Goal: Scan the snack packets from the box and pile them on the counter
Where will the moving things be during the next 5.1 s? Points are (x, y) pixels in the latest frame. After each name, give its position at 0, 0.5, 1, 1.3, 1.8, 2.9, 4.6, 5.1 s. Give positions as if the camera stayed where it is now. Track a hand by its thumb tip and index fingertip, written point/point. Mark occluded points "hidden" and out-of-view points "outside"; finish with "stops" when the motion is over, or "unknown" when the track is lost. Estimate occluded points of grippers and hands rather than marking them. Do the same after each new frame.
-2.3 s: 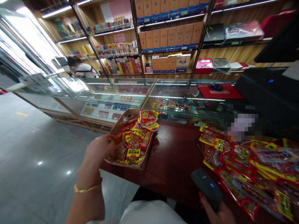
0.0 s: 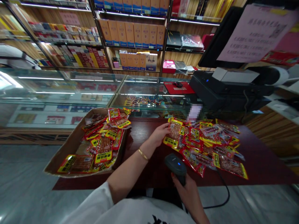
yellow-edged snack packet: (174, 134) (181, 132) (181, 132) (181, 132) (181, 132) (181, 132) hidden hidden
yellow-edged snack packet: (105, 151) (100, 151) (96, 151) (88, 142) (147, 147) (147, 152) (187, 136) (187, 136)
yellow-edged snack stick packet: hidden hidden hidden hidden hidden hidden (90, 132) (91, 125)
left hand: (171, 134)/(173, 126) (109, 136)/(111, 127) (103, 149)/(96, 135) (89, 142)/(94, 138) (144, 146)/(147, 139) (146, 155)/(150, 139) (89, 139)/(91, 127) (91, 130)/(89, 133)

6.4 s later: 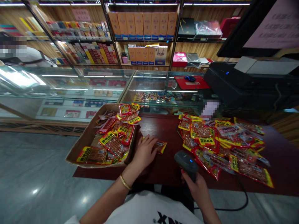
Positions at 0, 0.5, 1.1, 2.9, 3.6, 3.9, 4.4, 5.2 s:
black handheld barcode scanner: (186, 163) (181, 166) (184, 172) (185, 166) (186, 170) (183, 171) (184, 171) (190, 168)
yellow-edged snack stick packet: (155, 145) (152, 147) (151, 147) (198, 132) (198, 132) (198, 132) (198, 132) hidden
small red snack packet: hidden hidden hidden (131, 127) (157, 143) (156, 143) (156, 143) (207, 131)
left hand: (155, 149)/(158, 141) (158, 153)/(160, 142) (156, 151)/(157, 134) (128, 135)/(128, 131) (157, 140)/(154, 137) (158, 139)/(155, 137) (158, 139)/(155, 137) (181, 135)/(181, 129)
right hand: (183, 171)/(183, 177) (180, 176)/(180, 172) (183, 183)/(182, 177) (182, 177)/(184, 178) (185, 181)/(184, 177) (184, 182)/(183, 176) (185, 181)/(184, 175) (187, 175)/(187, 178)

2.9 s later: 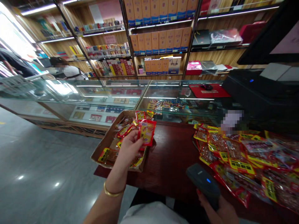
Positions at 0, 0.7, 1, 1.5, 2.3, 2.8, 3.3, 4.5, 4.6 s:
black handheld barcode scanner: (203, 180) (204, 185) (201, 186) (202, 186) (209, 184) (206, 182) (206, 182) (201, 180) (202, 179)
small red snack packet: (147, 133) (171, 151) (170, 151) (170, 151) (230, 143) stops
small red snack packet: (124, 131) (124, 131) (124, 131) (124, 131) (124, 131) (126, 130) (124, 126) (168, 149) (169, 148)
left hand: (145, 139)/(145, 136) (172, 148)/(168, 144) (173, 146)/(170, 144) (172, 147)/(170, 145) (198, 144)/(198, 138) (128, 134)/(127, 131) (123, 129)/(126, 124) (169, 149)/(162, 139) (169, 149)/(162, 140)
right hand: (200, 193)/(202, 194) (203, 197)/(201, 192) (202, 199)/(201, 192) (203, 197)/(202, 191) (206, 192)/(205, 196) (204, 192)/(204, 194) (203, 191)/(203, 193) (202, 189)/(200, 188) (202, 189)/(200, 188)

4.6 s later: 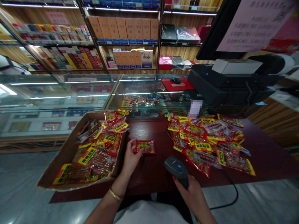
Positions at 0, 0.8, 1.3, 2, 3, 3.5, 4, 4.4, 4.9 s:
black handheld barcode scanner: (177, 169) (175, 171) (182, 175) (183, 169) (181, 169) (183, 169) (183, 169) (175, 174) (179, 172)
small red snack packet: (145, 147) (146, 152) (146, 157) (179, 124) (187, 128) stops
left hand: (145, 148)/(138, 140) (143, 151)/(142, 143) (142, 154)/(144, 146) (174, 126)/(171, 120) unknown
right hand: (176, 178)/(175, 176) (175, 182)/(174, 179) (184, 186)/(180, 179) (182, 179)/(182, 179) (179, 178)/(180, 178) (181, 179)/(181, 178) (180, 180)/(180, 178) (176, 186)/(174, 179) (178, 183)/(177, 179)

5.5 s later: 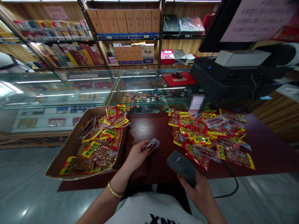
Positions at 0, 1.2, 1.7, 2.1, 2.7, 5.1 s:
black handheld barcode scanner: (181, 166) (177, 161) (177, 161) (178, 161) (176, 163) hidden
small clear snack packet: (150, 146) (181, 126) stops
yellow-edged snack packet: hidden (95, 134) (130, 128) (151, 139) (149, 139) (173, 115)
left hand: (152, 149)/(153, 142) (97, 137)/(99, 132) (113, 129)/(116, 127) (143, 150)/(150, 144) (141, 146)/(142, 139) (90, 136)/(89, 129)
right hand: (180, 175)/(179, 171) (174, 170)/(177, 173) (174, 171)/(176, 172) (175, 170)/(176, 171) (175, 173)/(174, 169) unknown

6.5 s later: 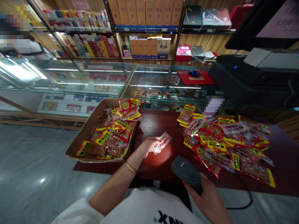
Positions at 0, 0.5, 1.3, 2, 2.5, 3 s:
black handheld barcode scanner: (186, 170) (186, 164) (193, 169) (191, 167) (189, 166) (187, 169)
small clear snack packet: (162, 143) (167, 139) (216, 128) stops
small clear snack packet: hidden hidden hidden (103, 119) (163, 140) (163, 139)
left hand: (162, 144)/(166, 142) (167, 139)/(167, 136) (145, 133)/(149, 132) (104, 120)/(102, 117) (160, 142)/(158, 138) (161, 139)/(162, 136)
right hand: (187, 182)/(184, 176) (186, 173)/(184, 172) (188, 176)/(187, 178) unknown

